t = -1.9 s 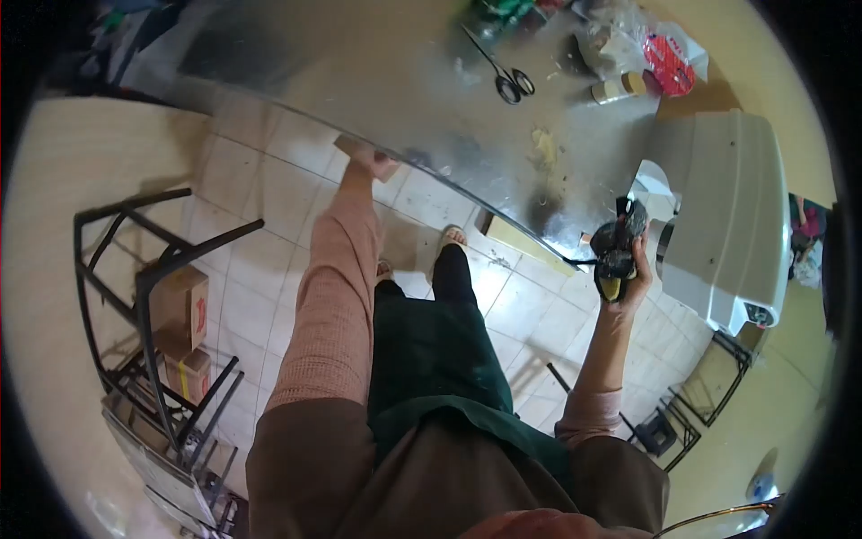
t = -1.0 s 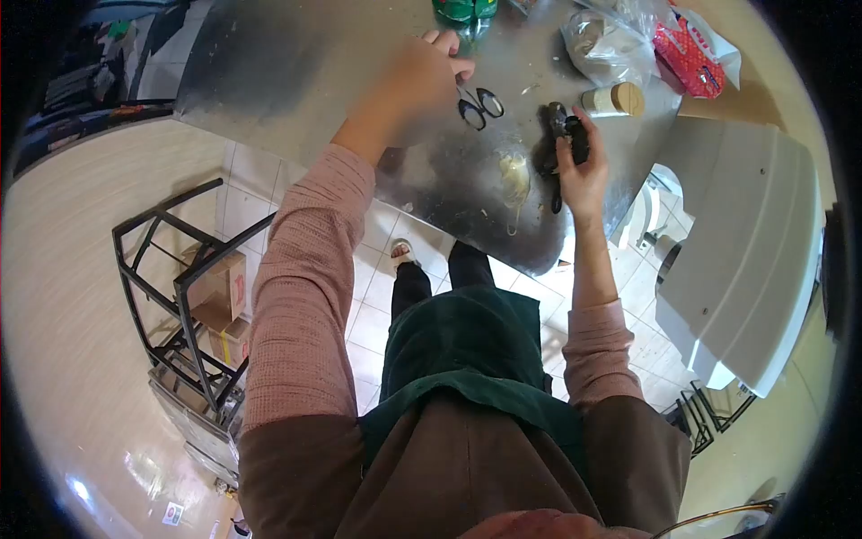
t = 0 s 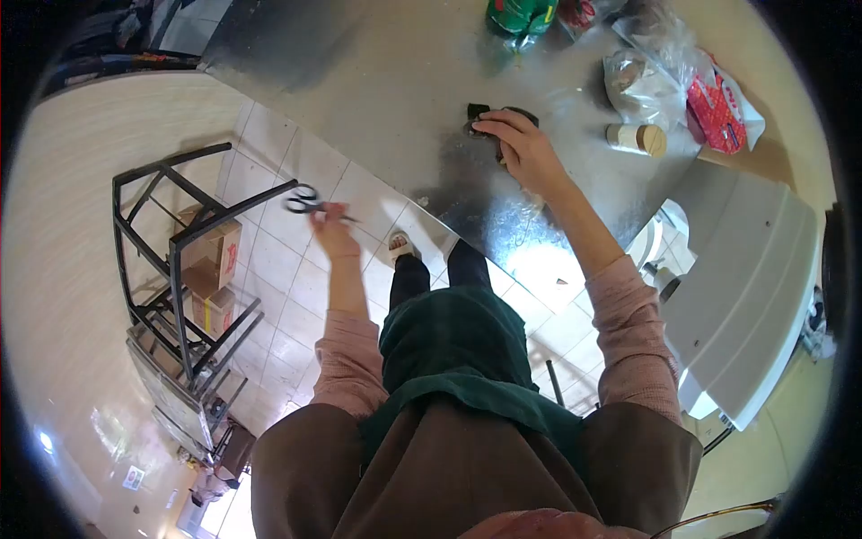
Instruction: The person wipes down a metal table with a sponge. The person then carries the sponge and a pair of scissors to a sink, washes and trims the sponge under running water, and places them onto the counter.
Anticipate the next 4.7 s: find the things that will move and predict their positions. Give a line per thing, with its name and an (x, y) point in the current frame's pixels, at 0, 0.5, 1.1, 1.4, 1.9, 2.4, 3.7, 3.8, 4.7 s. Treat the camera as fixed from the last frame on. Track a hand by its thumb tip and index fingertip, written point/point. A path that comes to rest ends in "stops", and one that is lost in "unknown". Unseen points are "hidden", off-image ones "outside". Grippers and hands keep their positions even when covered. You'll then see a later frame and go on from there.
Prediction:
black-handled scissors: (318, 206) (413, 200) (433, 210) (433, 211) (434, 210) (408, 198) (422, 199) (421, 199) (363, 160)
worn black and yellow sponge: (501, 124) (448, 106) (567, 98) (567, 168) (538, 236) (616, 296) (502, 195) (480, 194) (534, 69)
left hand: (332, 204)/(321, 204) (429, 194)/(434, 187) (450, 200)/(457, 186) (453, 197)/(466, 185) (453, 193)/(470, 181) (436, 189)/(452, 180) (446, 179)/(474, 177) (444, 181)/(470, 176) (377, 137)/(403, 128)
right hand: (506, 141)/(481, 124) (457, 126)/(429, 119) (579, 103)/(563, 84) (556, 187)/(553, 162) (541, 256)/(529, 250) (621, 296)/(631, 286) (501, 210)/(500, 197) (480, 212)/(477, 198) (540, 54)/(544, 43)

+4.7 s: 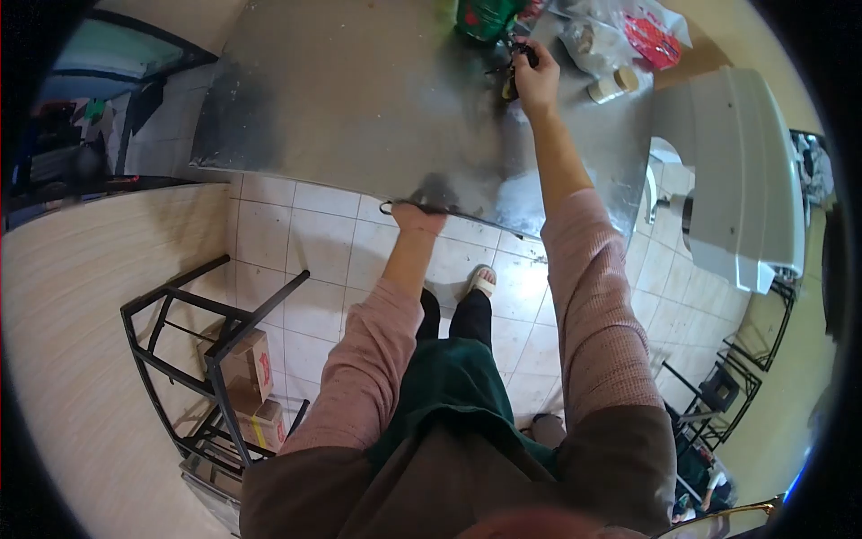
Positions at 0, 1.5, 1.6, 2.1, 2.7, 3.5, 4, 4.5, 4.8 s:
black-handled scissors: (391, 208) (613, 344) (646, 348) (736, 298) (765, 215) (765, 81) (746, 33) hidden hidden
worn black and yellow sponge: (517, 67) (677, 395) (692, 394) (737, 375) (786, 299) (788, 143) hidden hidden hidden
left hand: (399, 179)/(419, 164) (619, 341)/(610, 349) (650, 350)/(640, 357) (736, 303)/(730, 305) (767, 220)/(761, 220) (769, 84)/(764, 84) (749, 34)/(746, 37) unknown
right hand: (517, 54)/(517, 43) (685, 391)/(688, 375) (700, 392)/(702, 377) (742, 375)/(742, 367) (790, 299)/(788, 293) (790, 140)/(786, 135) unknown

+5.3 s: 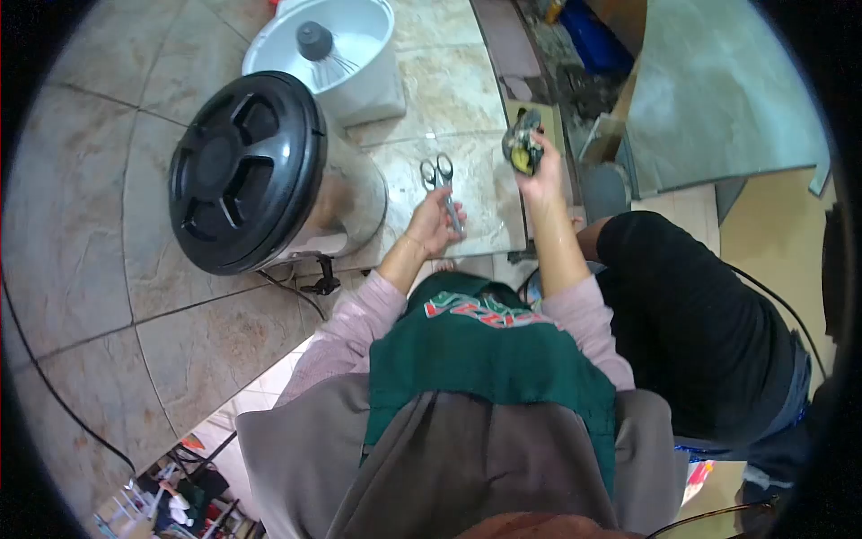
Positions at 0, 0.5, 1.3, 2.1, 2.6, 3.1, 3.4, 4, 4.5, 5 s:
black-handled scissors: (442, 186) (469, 161) (529, 110) (548, 25) outside outside outside outside outside outside
worn black and yellow sponge: (523, 144) (615, 167) (625, 183) (619, 100) (597, 34) outside outside outside stops
left hand: (445, 189)/(458, 195) (462, 164)/(475, 170) (522, 113)/(533, 115) (544, 21)/(550, 25) outside outside outside outside outside outside
right hand: (531, 134)/(531, 123) (624, 154)/(631, 148) (664, 152)/(659, 144) (641, 52)/(636, 49) outside outside outside outside stops

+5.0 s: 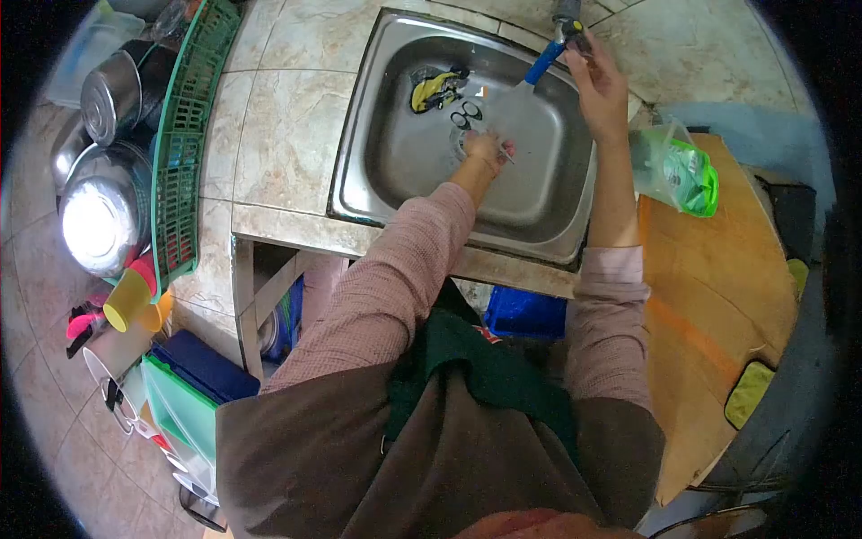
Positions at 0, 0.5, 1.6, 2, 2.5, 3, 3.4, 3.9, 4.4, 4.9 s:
black-handled scissors: (475, 124) (448, 129) (452, 137) (459, 131) (467, 135) (461, 141) (465, 148) (468, 144) (469, 143) (475, 159)
left hand: (484, 128)/(488, 129) (460, 141)/(459, 135) (455, 150)/(451, 139) (461, 146)/(463, 147) (467, 147)/(467, 148) (458, 144)/(458, 143) (465, 149)/(470, 149) (469, 148)/(470, 142) (468, 144)/(472, 146) (473, 152)/(472, 148)
right hand: (572, 54)/(580, 34) (486, 130)/(483, 124) (491, 134)/(483, 135) (460, 130)/(461, 134) (473, 125)/(476, 131) (460, 139)/(463, 130) (464, 133)/(469, 133) (470, 137)/(479, 124) (468, 137)/(479, 125) (473, 147)/(474, 139)

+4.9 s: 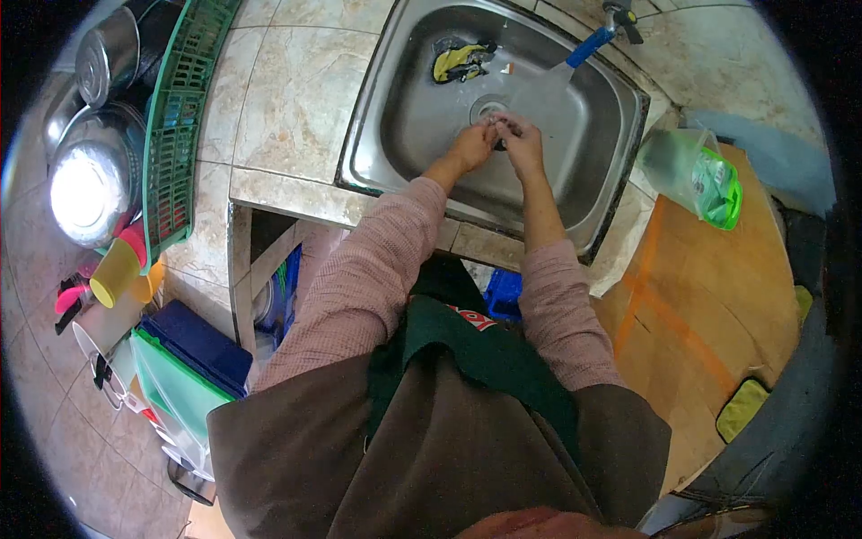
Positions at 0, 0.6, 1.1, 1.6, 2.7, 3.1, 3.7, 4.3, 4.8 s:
black-handled scissors: (497, 137) (490, 140) (489, 135) (492, 135) (492, 135) (486, 125) (486, 130) (480, 108) (482, 124)
left hand: (496, 130)/(495, 126) (488, 113)/(491, 126) (483, 120)/(490, 130) (496, 127)/(502, 128) (494, 126)/(500, 123) (485, 113)/(495, 106) (484, 120)/(493, 113) (474, 108)/(466, 105) (483, 122)/(485, 128)
right hand: (497, 125)/(498, 117) (494, 130)/(493, 121) (487, 130)/(486, 126) (497, 121)/(493, 124) (491, 112)/(492, 115) (510, 109)/(493, 105) (488, 114)/(492, 111) (501, 123)/(502, 125) (497, 148)/(491, 127)

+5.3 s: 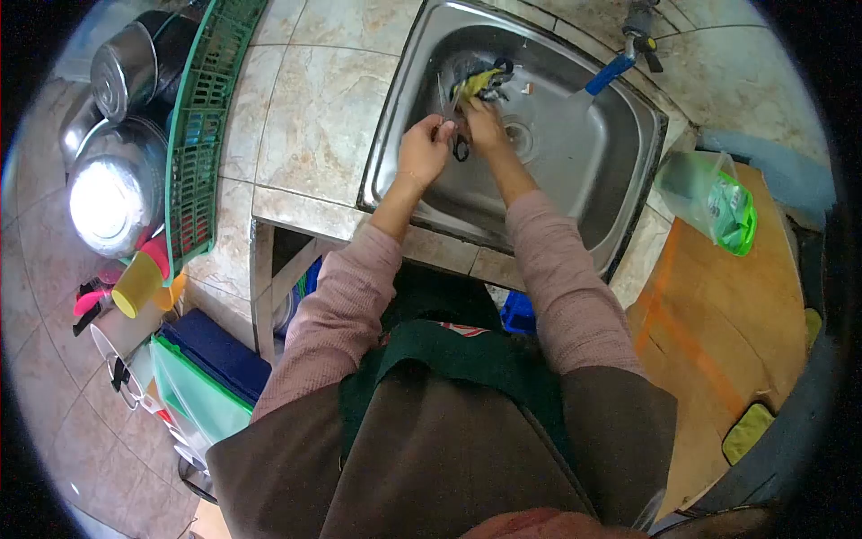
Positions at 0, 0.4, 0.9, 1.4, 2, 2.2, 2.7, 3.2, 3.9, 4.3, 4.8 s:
black-handled scissors: (451, 124) (476, 144) (495, 159) (501, 165) (505, 157) (500, 156) (490, 155) (494, 157) (489, 151) (493, 156) (497, 161)
worn black and yellow sponge: (481, 82) (486, 129) (484, 136) (499, 133) (514, 144) (507, 139) (501, 135) (502, 136) (511, 149) stops
left hand: (451, 124)/(445, 135) (478, 135)/(476, 146) (498, 154)/(490, 161) (506, 163)/(497, 166) (508, 158)/(501, 161) (504, 162)/(494, 163) (493, 161)/(481, 160) (501, 159)/(491, 164) (498, 151)/(490, 159) (484, 151)/(478, 148) (489, 158)/(483, 151)
right hand: (468, 118)/(463, 101) (491, 163)/(493, 157) (511, 151)/(510, 144) (528, 138)/(541, 138) (526, 155)/(535, 145) (518, 146)/(521, 141) (510, 142)/(515, 140) (516, 146)/(517, 134) (524, 157)/(526, 146) (501, 150)/(516, 138) (510, 149)/(525, 132)

